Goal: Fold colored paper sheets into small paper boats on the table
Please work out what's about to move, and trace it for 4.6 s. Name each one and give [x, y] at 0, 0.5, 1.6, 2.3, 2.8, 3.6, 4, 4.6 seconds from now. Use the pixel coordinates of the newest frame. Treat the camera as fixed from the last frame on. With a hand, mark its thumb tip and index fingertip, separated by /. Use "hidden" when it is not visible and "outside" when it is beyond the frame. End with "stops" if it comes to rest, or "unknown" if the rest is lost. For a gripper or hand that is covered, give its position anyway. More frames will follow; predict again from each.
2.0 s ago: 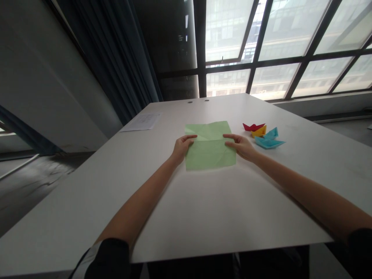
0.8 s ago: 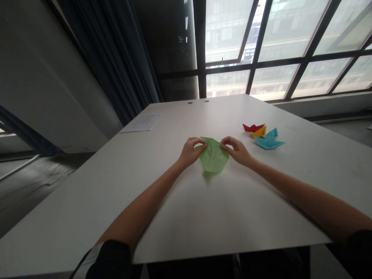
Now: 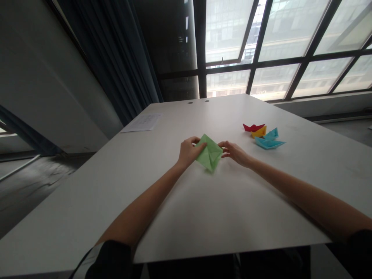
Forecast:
light green origami paper: [209, 153] [211, 159] [220, 163] [211, 156] stops
left hand: [206, 143]/[203, 145] [210, 149]/[206, 148] [214, 166]/[218, 165] [211, 160]/[203, 149] [203, 154]/[201, 152] [203, 155]/[203, 153] [202, 155]/[203, 155] [209, 157]/[207, 159]
right hand: [224, 142]/[216, 149] [216, 161]/[213, 151] [223, 152]/[220, 146] [219, 157]/[218, 155] [223, 155]/[220, 153] [224, 155]/[223, 151] [226, 156]/[222, 157] [222, 158]/[216, 157]

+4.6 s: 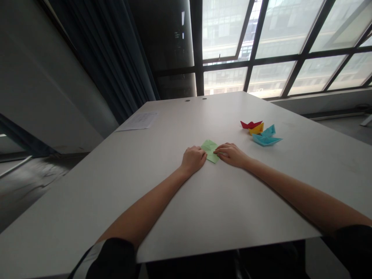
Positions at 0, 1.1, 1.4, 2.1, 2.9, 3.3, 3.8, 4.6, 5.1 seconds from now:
light green origami paper: [210, 151] [210, 152] [210, 151] [210, 150] [212, 140] [214, 138] [209, 151] [211, 154] [207, 154]
left hand: [207, 154]/[204, 156] [201, 156]/[207, 157] [202, 156]/[206, 156] [205, 151]/[202, 154] [205, 149]/[198, 141] [199, 147]/[200, 144] [199, 154]/[204, 150] [199, 155]/[205, 157] [202, 157]/[204, 158]
right hand: [219, 155]/[214, 154] [219, 155]/[211, 153] [221, 158]/[213, 162] [217, 158]/[219, 160] [217, 150]/[221, 138] [225, 147]/[221, 144] [217, 156]/[214, 152] [223, 153]/[216, 152] [215, 161]/[211, 160]

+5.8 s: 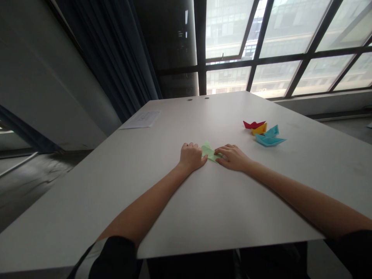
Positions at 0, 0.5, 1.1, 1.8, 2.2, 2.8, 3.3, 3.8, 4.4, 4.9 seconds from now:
light green origami paper: [210, 153] [210, 153] [212, 156] [212, 154] [212, 153] [214, 146] [215, 146] [214, 147] [212, 147] [210, 149]
left hand: [207, 155]/[199, 153] [203, 151]/[202, 149] [205, 156]/[207, 157] [207, 152]/[206, 152] [208, 154]/[207, 152] [217, 151]/[217, 145] [215, 145]/[213, 144] [214, 148]/[212, 144] [216, 151]/[210, 145] [213, 152]/[210, 147]
right hand: [217, 160]/[215, 155] [219, 160]/[216, 155] [218, 160]/[212, 153] [218, 165]/[214, 162] [218, 164]/[215, 162] [219, 152]/[214, 148] [216, 153]/[215, 142] [217, 152]/[215, 143] [218, 155]/[212, 146] [217, 157]/[212, 149]

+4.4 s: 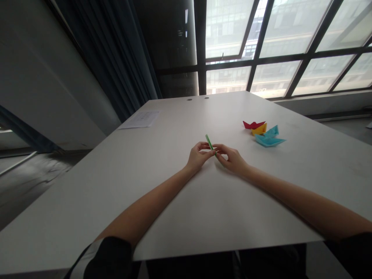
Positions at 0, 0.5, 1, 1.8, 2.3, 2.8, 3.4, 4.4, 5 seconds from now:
light green origami paper: [212, 148] [210, 150] [211, 151] [214, 155] [215, 158] stops
left hand: [216, 152]/[210, 146] [212, 153]/[209, 148] [211, 156]/[209, 153] [205, 153]/[210, 150] [206, 159]/[210, 160] [206, 160]/[214, 158] [210, 161]/[211, 159] [208, 158]/[214, 158] [209, 158]/[216, 158]
right hand: [217, 156]/[211, 147] [216, 158]/[211, 150] [215, 157]/[212, 149] [221, 151]/[217, 149] [221, 162]/[216, 155] [221, 159]/[217, 154] [221, 158]/[219, 159] [221, 154]/[216, 155] [223, 154]/[216, 155]

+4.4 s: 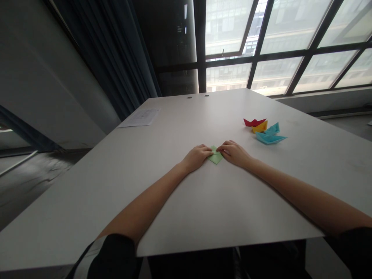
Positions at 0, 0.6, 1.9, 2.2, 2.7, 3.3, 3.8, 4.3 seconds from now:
light green origami paper: [215, 155] [216, 156] [216, 149] [214, 146] [216, 150] [216, 154] stops
left hand: [208, 155]/[215, 155] [209, 155]/[216, 155] [207, 148]/[209, 146] [207, 145]/[207, 145] [210, 150]/[208, 150] [207, 152]/[210, 153] [206, 155]/[211, 155] [215, 157]/[214, 154]
right hand: [221, 151]/[217, 152] [224, 151]/[216, 152] [228, 150]/[217, 150] [226, 148]/[221, 146] [225, 149]/[222, 146] [226, 153]/[220, 151] [224, 154]/[220, 154] [221, 155]/[217, 153]

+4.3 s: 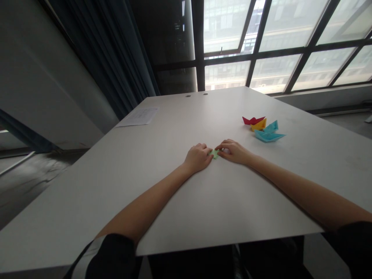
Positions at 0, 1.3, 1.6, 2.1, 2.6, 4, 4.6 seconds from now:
light green origami paper: [214, 153] [213, 153] [215, 142] [213, 147] [215, 145] [215, 149] [213, 153]
left hand: [213, 156]/[212, 152] [213, 156]/[207, 151] [210, 148]/[208, 146] [213, 146]/[209, 144] [208, 146]/[211, 145] [215, 148]/[214, 145] [214, 145]/[214, 146]
right hand: [219, 153]/[216, 151] [219, 153]/[216, 150] [219, 146]/[221, 146] [214, 151]/[215, 148] [220, 144]/[218, 142] [217, 144]/[217, 144] [217, 146]/[216, 146]

